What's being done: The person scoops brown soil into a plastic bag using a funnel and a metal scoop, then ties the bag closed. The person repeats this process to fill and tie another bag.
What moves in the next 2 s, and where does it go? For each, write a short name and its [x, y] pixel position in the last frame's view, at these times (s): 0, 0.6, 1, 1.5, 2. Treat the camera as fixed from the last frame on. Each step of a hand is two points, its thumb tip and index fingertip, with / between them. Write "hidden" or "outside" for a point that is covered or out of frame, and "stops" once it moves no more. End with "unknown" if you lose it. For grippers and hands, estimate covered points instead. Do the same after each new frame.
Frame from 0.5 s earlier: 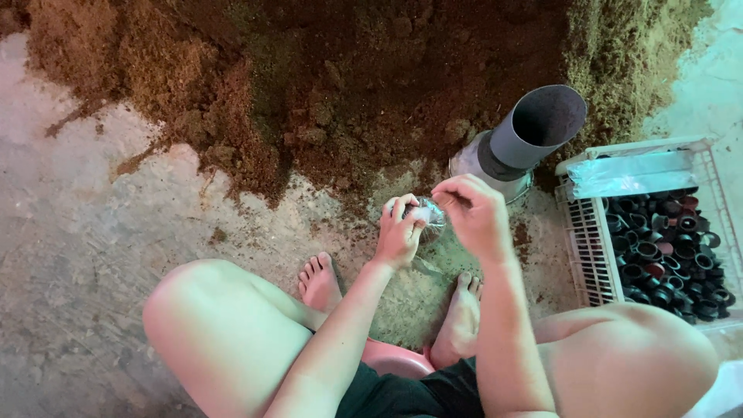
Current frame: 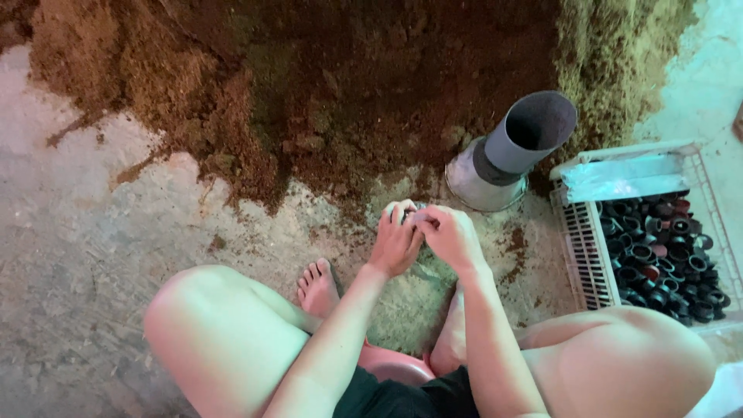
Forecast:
right hand: [419, 221]/[417, 220] [407, 226]/[408, 224] [430, 216]/[419, 193] [417, 226]/[410, 202] [409, 235]/[415, 209]

